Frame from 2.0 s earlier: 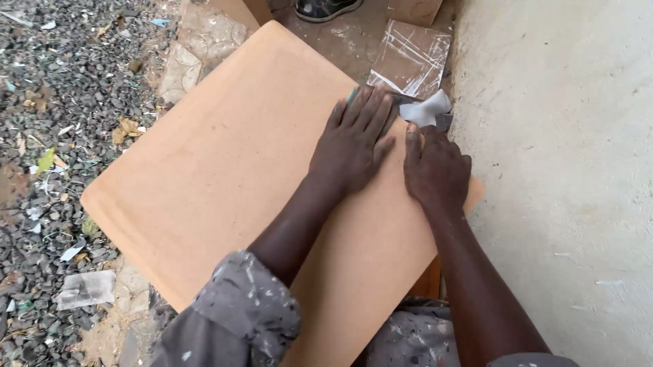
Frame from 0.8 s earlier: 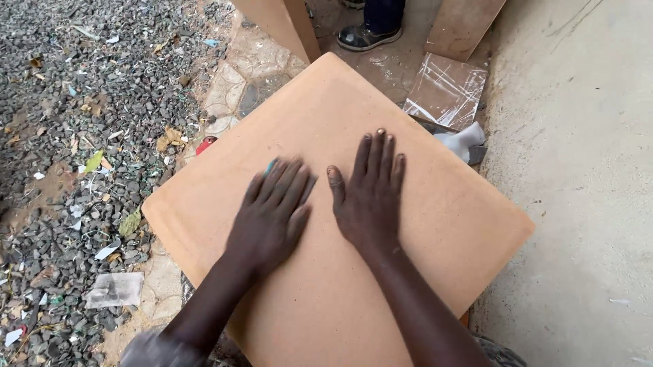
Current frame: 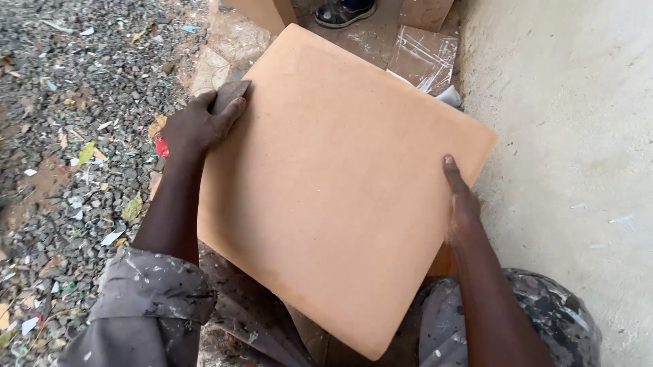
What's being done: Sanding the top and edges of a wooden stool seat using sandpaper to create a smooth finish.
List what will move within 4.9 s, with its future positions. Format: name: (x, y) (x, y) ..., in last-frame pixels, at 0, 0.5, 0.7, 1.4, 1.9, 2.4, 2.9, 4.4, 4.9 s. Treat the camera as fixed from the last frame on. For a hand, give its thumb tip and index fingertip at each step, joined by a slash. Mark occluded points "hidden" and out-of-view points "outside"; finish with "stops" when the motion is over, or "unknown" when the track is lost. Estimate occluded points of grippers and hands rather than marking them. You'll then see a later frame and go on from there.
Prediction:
tan wooden stool: (332, 178) (331, 175) (325, 182) (321, 175) (326, 186) (327, 184) (338, 157) (334, 167) (312, 182)
dark folded sandpaper with teal edge: (231, 98) (198, 165) (187, 178) (219, 228) (233, 263) (228, 272) (198, 207) (232, 316) (216, 259)
left hand: (242, 105)/(214, 94) (217, 164)/(179, 169) (207, 174)/(173, 182) (234, 229)/(198, 230) (259, 272)/(209, 260) (255, 277)/(202, 248) (205, 202)/(194, 192) (245, 315)/(228, 299) (223, 254)/(210, 241)
right hand: (445, 155)/(445, 173) (401, 97)/(414, 121) (395, 98)/(409, 121) (382, 73)/(419, 74) (255, 215)/(251, 180) (238, 177)/(240, 160) (196, 101)/(209, 105) (207, 140)/(205, 105) (249, 227)/(246, 191)

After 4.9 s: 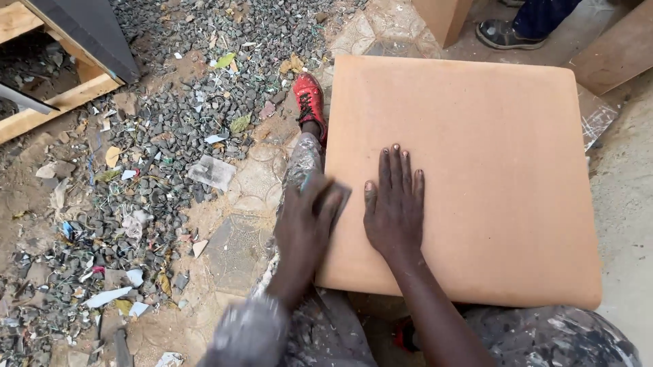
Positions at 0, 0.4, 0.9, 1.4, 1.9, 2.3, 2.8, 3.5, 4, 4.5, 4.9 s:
tan wooden stool: (457, 173) (456, 181) (460, 174) (460, 174) (465, 174) (463, 178) (465, 181) (473, 179) stops
dark folded sandpaper with teal edge: (326, 200) (328, 191) (331, 203) (330, 220) (337, 198) (340, 175) (328, 270) (350, 177) (367, 154) (368, 168) (371, 127)
left hand: (338, 198)/(327, 182) (339, 185)/(330, 173) (347, 199)/(337, 192) (344, 217)/(334, 208) (349, 197)/(338, 185) (350, 169)/(341, 166) (340, 277)/(332, 259) (365, 185)/(363, 162) (388, 174)/(383, 141) (392, 194)/(386, 158) (392, 145)/(385, 111)
right hand: (369, 186)/(387, 152) (367, 217)/(384, 183) (366, 219)/(386, 186) (368, 217)/(388, 183) (370, 213)/(395, 177) (369, 207)/(392, 172) (374, 207)/(392, 174) (398, 203)/(410, 174) stops

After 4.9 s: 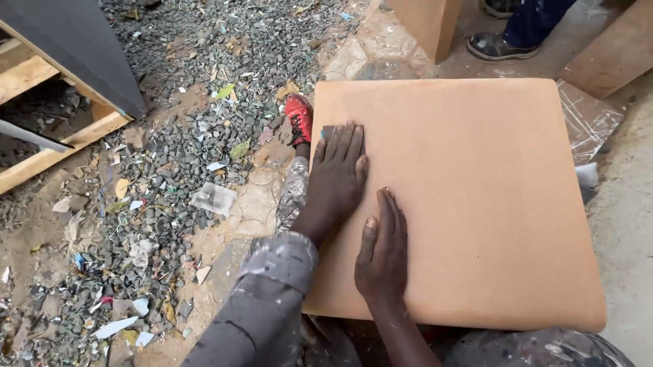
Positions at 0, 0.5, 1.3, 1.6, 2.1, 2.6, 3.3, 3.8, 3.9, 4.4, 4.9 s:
tan wooden stool: (446, 192) (446, 189) (434, 189) (435, 184) (407, 187) (402, 182) (410, 181) (405, 150) (413, 155) stops
dark folded sandpaper with teal edge: (343, 144) (344, 149) (332, 122) (317, 274) (321, 202) (335, 231) (317, 149) (319, 102) (321, 71) (319, 73) (314, 67)
left hand: (365, 161)/(356, 127) (366, 169)/(359, 135) (355, 149)/(349, 115) (350, 305)/(322, 255) (330, 213)/(324, 184) (348, 245)/(335, 218) (319, 152)/(315, 133) (324, 112)/(319, 92) (327, 79)/(320, 62) (325, 79)/(317, 62) (323, 75)/(311, 58)
right hand: (370, 224)/(381, 193) (366, 224)/(379, 193) (368, 224)/(379, 195) (357, 211)/(376, 183) (338, 181)/(331, 147) (341, 183)/(334, 152) (333, 178)/(325, 147) (329, 83)/(328, 67) (331, 87)/(329, 72) (332, 83)/(329, 70) (348, 89)/(339, 63)

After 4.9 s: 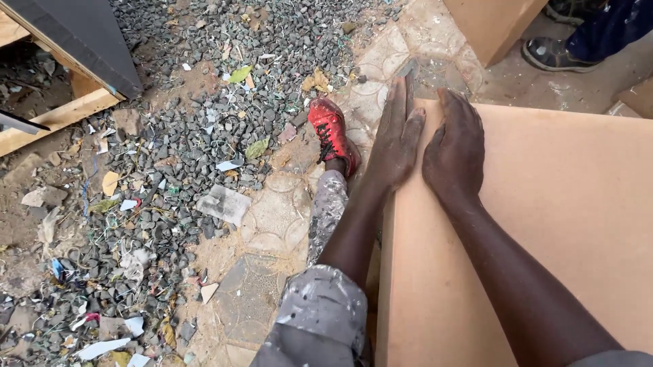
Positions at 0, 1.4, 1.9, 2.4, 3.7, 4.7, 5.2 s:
tan wooden stool: (533, 236) (548, 230) (529, 223) (509, 221) (529, 239) (537, 244) (535, 232)
dark folded sandpaper with teal edge: (407, 94) (391, 257) (389, 259) (393, 264) (434, 262) (490, 252) (505, 284)
left hand: (421, 109)/(402, 79) (424, 290)/(410, 248) (416, 287)/(411, 249) (415, 290)/(414, 254) (453, 296)/(456, 248) (472, 282)/(479, 243) (508, 326)/(527, 283)
right hand: (447, 128)/(441, 94) (426, 206)/(426, 171) (414, 254)/(447, 219) (438, 246)/(481, 213) (478, 233)/(513, 200) (555, 293)/(540, 258) (540, 287)/(544, 254)

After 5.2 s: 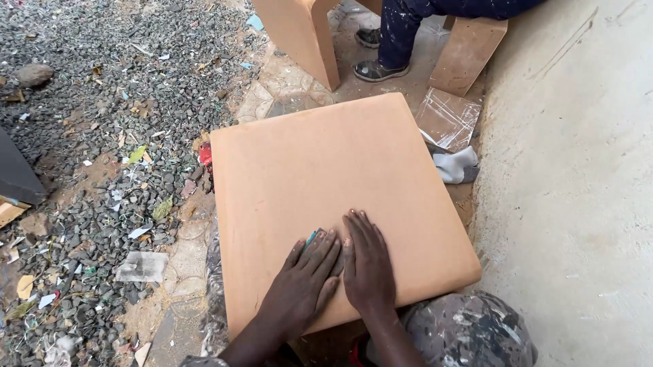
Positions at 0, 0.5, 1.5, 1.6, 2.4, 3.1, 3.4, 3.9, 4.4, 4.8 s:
tan wooden stool: (332, 204) (336, 206) (336, 214) (334, 215) (336, 216) (329, 213) (324, 210) (338, 202) (326, 210) (334, 215)
dark folded sandpaper with teal edge: (324, 250) (313, 189) (270, 165) (263, 157) (275, 299) (207, 209) (188, 236) (225, 271) (235, 244) (253, 236)
left hand: (335, 280)/(341, 243) (326, 211)/(326, 179) (281, 185)/(279, 158) (273, 170)/(266, 144) (292, 330)/(290, 293) (222, 214)/(193, 196) (200, 242)/(179, 226) (249, 284)/(227, 247) (263, 253)/(209, 225) (261, 227)/(252, 215)
right hand: (347, 242)/(348, 217) (357, 243)/(353, 217) (351, 245)/(346, 225) (351, 247)/(346, 227) (284, 258)/(289, 227) (239, 284)/(248, 239) (208, 279)/(220, 234) (243, 140)/(252, 113) (268, 296)/(272, 248) (276, 249)/(285, 212)

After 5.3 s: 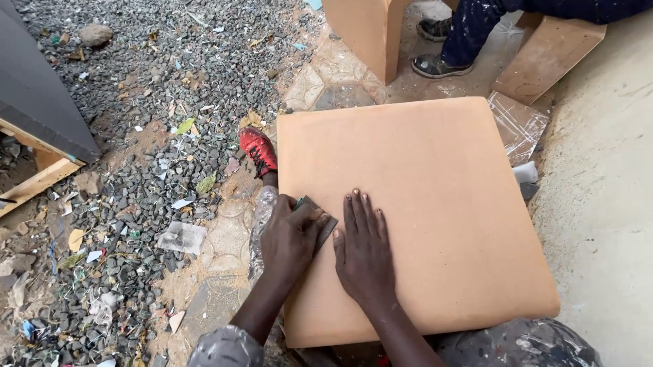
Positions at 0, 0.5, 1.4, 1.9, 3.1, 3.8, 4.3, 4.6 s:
tan wooden stool: (403, 212) (389, 207) (393, 208) (395, 211) (385, 204) (393, 200) (396, 200) (400, 204)
dark folded sandpaper with teal edge: (315, 222) (310, 216) (314, 254) (325, 217) (295, 135) (359, 154) (389, 150) (354, 296)
left hand: (324, 219)/(317, 222) (322, 216)/(315, 215) (327, 253)/(321, 254) (343, 245)/(336, 204) (310, 148)/(293, 120) (390, 177)/(374, 145) (416, 175)/(403, 143) (372, 354)/(369, 300)
right hand: (337, 233)/(346, 198) (332, 229)/(341, 196) (336, 229)/(344, 199) (347, 231)/(348, 204) (336, 253)/(360, 214) (490, 247)/(522, 228) stops

